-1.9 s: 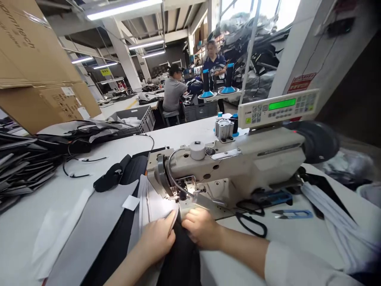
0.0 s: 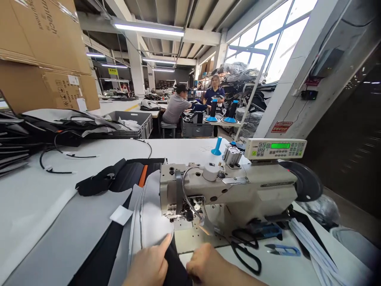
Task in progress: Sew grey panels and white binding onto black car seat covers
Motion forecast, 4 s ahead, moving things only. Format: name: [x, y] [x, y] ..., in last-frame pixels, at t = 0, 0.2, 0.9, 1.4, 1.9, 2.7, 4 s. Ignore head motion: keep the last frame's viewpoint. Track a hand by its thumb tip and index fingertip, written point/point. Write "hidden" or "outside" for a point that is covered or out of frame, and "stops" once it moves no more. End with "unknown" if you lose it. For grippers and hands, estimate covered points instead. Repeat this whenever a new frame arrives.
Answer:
black and grey car seat cover: [149, 238] [149, 238] [149, 234] [147, 237] [149, 241] [148, 245] [149, 247]
right hand: outside/[198, 280] [184, 281]/[193, 269] [179, 270]/[180, 269] [178, 272]/[180, 272] [187, 284]/[176, 279] [183, 268]/[180, 274] [183, 264]/[180, 262]

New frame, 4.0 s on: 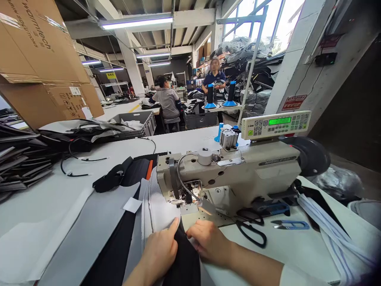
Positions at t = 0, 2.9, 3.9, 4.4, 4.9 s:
black and grey car seat cover: [160, 229] [157, 275] [159, 278] [158, 268] [167, 243]
left hand: [170, 240]/[176, 218] [180, 276]/[178, 248] [166, 236]/[173, 215] [168, 224]/[175, 212] [172, 223]/[178, 212]
right hand: [191, 241]/[189, 240] [193, 253]/[178, 244] [192, 248]/[178, 243] [188, 227]/[178, 223] [189, 229]/[183, 226]

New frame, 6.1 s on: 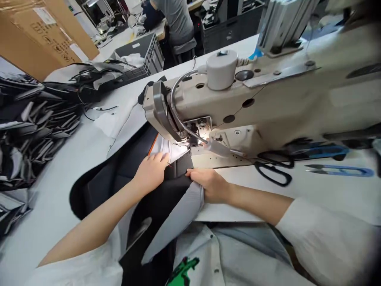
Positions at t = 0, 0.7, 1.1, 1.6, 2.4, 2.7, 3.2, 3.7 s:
black and grey car seat cover: [152, 195] [154, 190] [153, 190] [146, 198] [144, 193] [142, 192] [145, 194] [142, 188]
left hand: [161, 165]/[169, 156] [178, 166]/[186, 158] [186, 159]/[189, 154] [166, 164]/[173, 152] [170, 183]/[172, 164] [173, 182]/[175, 163] [178, 160]/[179, 161] [189, 155]/[189, 160]
right hand: [193, 185]/[191, 186] [193, 179]/[188, 178] [194, 173]/[188, 166] [187, 175]/[184, 167] [182, 179]/[182, 169] [183, 179]/[183, 169] [184, 179]/[182, 169] [184, 172]/[180, 162]

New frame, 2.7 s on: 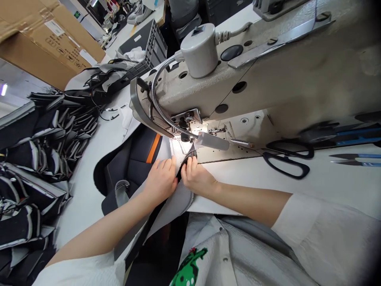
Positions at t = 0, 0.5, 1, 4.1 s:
black and grey car seat cover: [146, 187] [149, 188] [145, 183] [153, 172]
left hand: [175, 176]/[177, 158] [179, 155]/[181, 155] [189, 149]/[190, 155] [177, 139]/[184, 143]
right hand: [184, 173]/[185, 163] [186, 173]/[184, 163] [185, 166]/[182, 156] [196, 144]/[193, 146]

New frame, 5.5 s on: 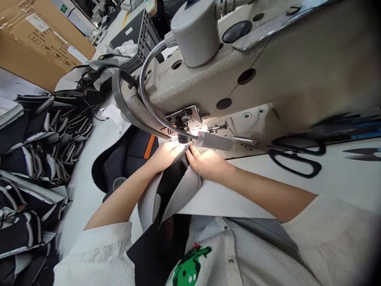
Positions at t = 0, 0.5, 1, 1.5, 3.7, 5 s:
black and grey car seat cover: [149, 184] [151, 185] [145, 179] [141, 183] [144, 180] [144, 175]
large black-handled scissors: [285, 152] [285, 152] [285, 152] [265, 156] [243, 149] [259, 130]
left hand: [184, 145]/[188, 150] [181, 141]/[185, 141] [185, 154]/[193, 145] [183, 153]/[188, 155] [186, 144]/[189, 146] [189, 151]/[189, 158]
right hand: [196, 158]/[188, 150] [196, 158]/[187, 149] [214, 159]/[201, 150] [267, 154]/[248, 144] [241, 155]/[233, 150] [194, 165]/[191, 162]

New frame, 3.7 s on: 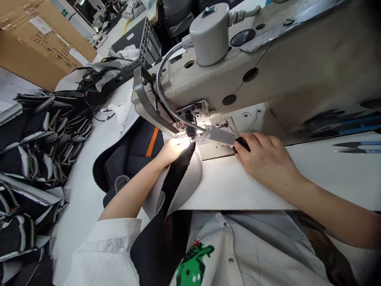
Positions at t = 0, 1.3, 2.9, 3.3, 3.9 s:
large black-handled scissors: [244, 145] [257, 128] stops
left hand: [189, 141]/[192, 144] [192, 148]/[192, 155] [181, 151]/[185, 147] [191, 155]/[192, 156] [188, 160]/[193, 151]
right hand: [243, 150]/[235, 146] [197, 162]/[194, 159] [200, 163]/[200, 166] unknown

